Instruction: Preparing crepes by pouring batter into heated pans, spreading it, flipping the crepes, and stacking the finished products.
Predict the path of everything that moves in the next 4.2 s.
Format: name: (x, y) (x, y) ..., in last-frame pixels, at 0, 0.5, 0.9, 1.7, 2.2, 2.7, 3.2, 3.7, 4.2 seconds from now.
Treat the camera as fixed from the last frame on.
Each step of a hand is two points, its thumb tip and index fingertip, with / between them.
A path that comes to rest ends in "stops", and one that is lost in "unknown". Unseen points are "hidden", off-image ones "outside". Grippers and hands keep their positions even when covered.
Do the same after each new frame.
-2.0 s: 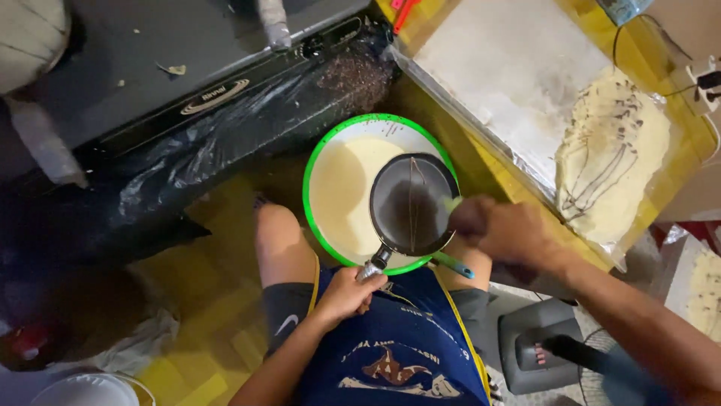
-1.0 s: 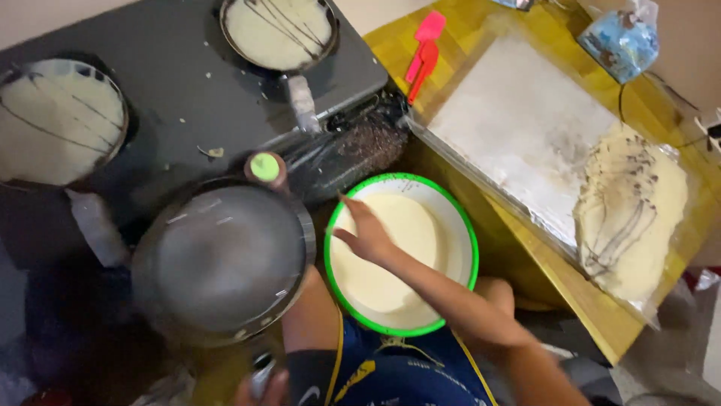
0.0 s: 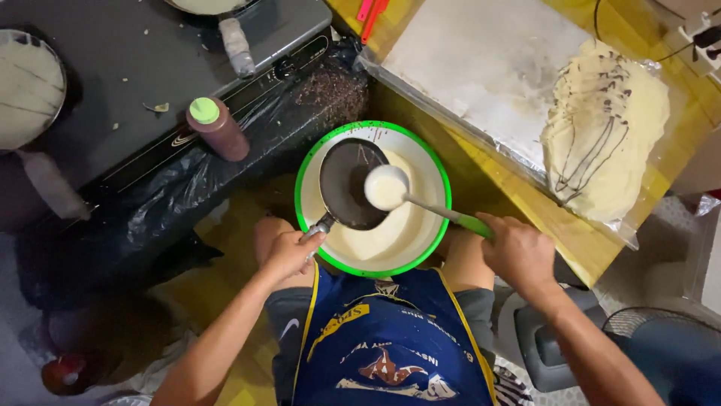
small black frying pan with wrapped handle: (354, 184) (329, 163) (359, 157) (406, 185) (422, 191) (405, 195) (372, 187) (370, 199) (339, 186)
ladle with green handle: (428, 206) (412, 157) (410, 175) (469, 176) (465, 181) (449, 180) (436, 231) (414, 251) hidden
left hand: (323, 238)/(313, 252) (309, 220)/(311, 243) (364, 250)/(360, 258) (361, 265)/(354, 271) (379, 272)/(368, 282) (364, 273)/(358, 283) (325, 264)/(304, 270) (312, 261)/(310, 269) (346, 267)/(340, 279)
right hand: (489, 241)/(481, 220) (468, 208)/(460, 178) (488, 231)/(472, 203) (504, 239)/(508, 210) (513, 243)/(506, 214) (493, 231)/(484, 208) (468, 264)/(475, 262) (427, 267)/(429, 252) (111, 192)/(146, 182)

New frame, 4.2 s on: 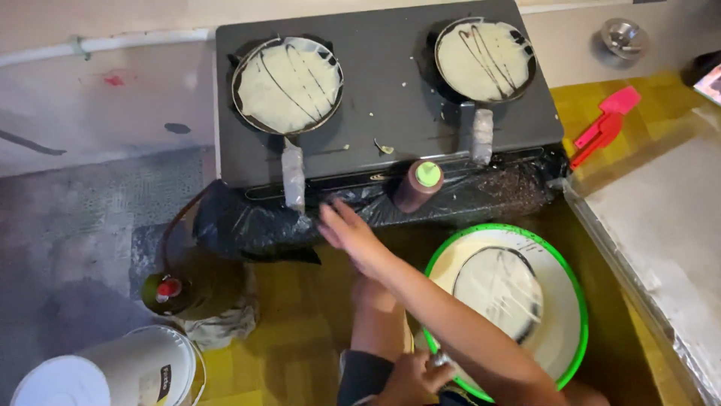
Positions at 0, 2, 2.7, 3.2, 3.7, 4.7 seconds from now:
small black frying pan with wrapped handle: (497, 295) hidden (281, 92) stops
small black frying pan with wrapped handle: (287, 86) outside (314, 207) (396, 266) (526, 336) (337, 252)
chocolate squeeze bottle with green cap: (419, 186) (419, 186) (419, 186) (503, 296) outside (409, 197)
right hand: (328, 208)/(336, 200) outside (429, 247)/(451, 234) (475, 305)/(496, 267) outside/(610, 393) (445, 269)/(466, 240)

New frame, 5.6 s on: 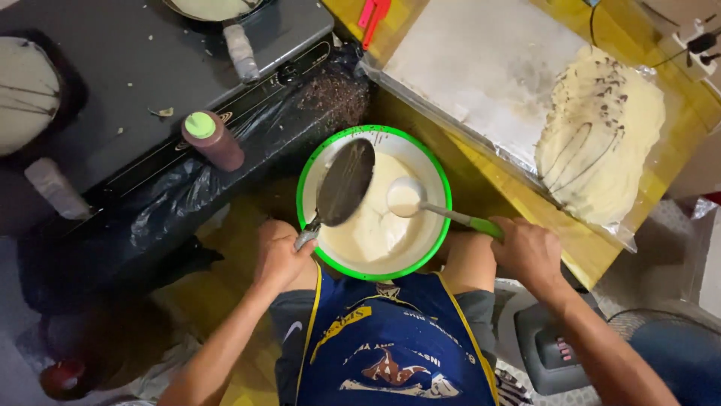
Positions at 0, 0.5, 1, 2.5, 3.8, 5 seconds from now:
small black frying pan with wrapped handle: (346, 182) (329, 161) (342, 155) (382, 167) (372, 177) outside
small black frying pan with wrapped handle: (216, 6) (216, 6) (216, 6) (216, 6) (216, 6) (531, 64)
ladle with green handle: (442, 211) (406, 178) (409, 171) (444, 205) (423, 246) (442, 257)
left hand: (315, 243)/(297, 253) (314, 219)/(309, 241) (353, 238)/(355, 251) (356, 239)/(350, 254) (322, 250)/(309, 248) (239, 48)/(247, 67)
right hand: (496, 242)/(493, 224) (457, 220)/(448, 197) (464, 218)/(457, 193) (485, 256)/(490, 233) (446, 246)/(444, 237) (559, 161)/(528, 151)

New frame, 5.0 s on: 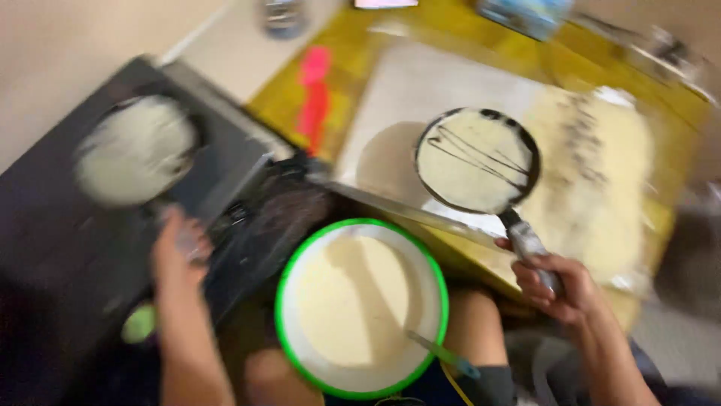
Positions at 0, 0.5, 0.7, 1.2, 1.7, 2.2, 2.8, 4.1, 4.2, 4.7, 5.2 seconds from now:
small black frying pan with wrapped handle: (137, 150) (152, 159) stops
small black frying pan with wrapped handle: (477, 160) (580, 102) (588, 92) (301, 176) outside (260, 359) (376, 330) (309, 318) (320, 315) (324, 298) (305, 294)
chocolate squeeze bottle with green cap: (146, 325) (146, 325) (146, 325) (146, 325) (146, 325) (303, 382) (445, 355) (186, 307) stops
ladle with green handle: (439, 352) (439, 352) (439, 352) (439, 352) (439, 352) (439, 352) (439, 352) (421, 341) (422, 328) (437, 327) (391, 318)
left hand: (177, 209)/(190, 223) (151, 252)/(180, 239) (170, 308)/(247, 285) (383, 346)/(351, 293) outside outside outside outside outside (311, 380)/(298, 390) (307, 368)/(303, 388)
right hand: (535, 262)/(501, 246) (610, 175)/(625, 158) (620, 176)/(634, 149) (398, 275)/(380, 296) (196, 364)/(215, 308) (310, 400)/(302, 332) (452, 366)/(461, 335) (457, 337)/(460, 351) (465, 338)/(463, 339) (497, 350)/(493, 323) (463, 342)/(443, 320)

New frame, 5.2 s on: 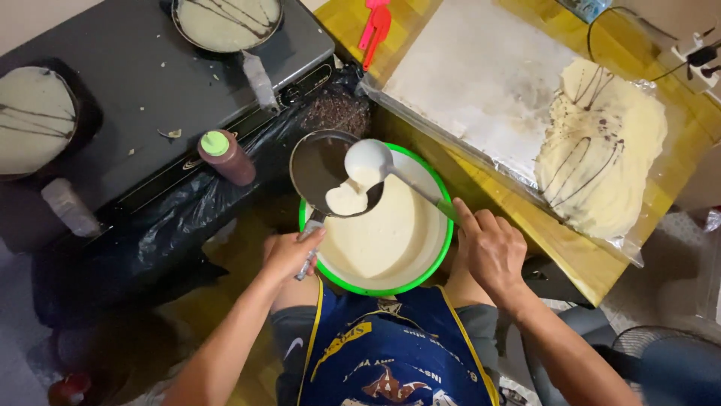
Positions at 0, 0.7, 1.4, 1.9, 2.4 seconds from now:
small black frying pan with wrapped handle: (335, 174) (379, 170) (406, 202) (414, 200) (370, 200)
ladle with green handle: (415, 186) (417, 205) (466, 196) (470, 206) (443, 240)
left hand: (324, 230)/(315, 251) (373, 245)/(370, 261) (366, 271)/(353, 279) (380, 274)/(371, 285) (319, 270)/(302, 265)
right hand: (469, 227)/(457, 201) (483, 241)/(466, 226) (509, 253)/(508, 225) (520, 263)/(518, 237) (476, 265)/(490, 265)

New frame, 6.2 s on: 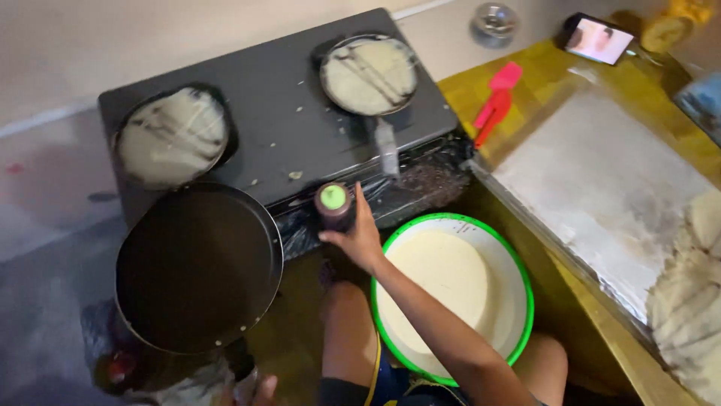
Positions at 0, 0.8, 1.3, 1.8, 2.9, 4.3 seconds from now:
small black frying pan with wrapped handle: hidden (460, 326) (428, 288) (162, 302) (440, 284) (481, 313)
chocolate squeeze bottle with green cap: (336, 208) (508, 357) (522, 287) (322, 206) stops
ladle with green handle: hidden (504, 387) (504, 387) hidden (512, 330) (515, 308)
right hand: (324, 236)/(361, 188) (502, 379)/(499, 328) (497, 295)/(529, 256) (308, 228)/(338, 183) (565, 382)/(571, 363) (558, 372)/(566, 345)

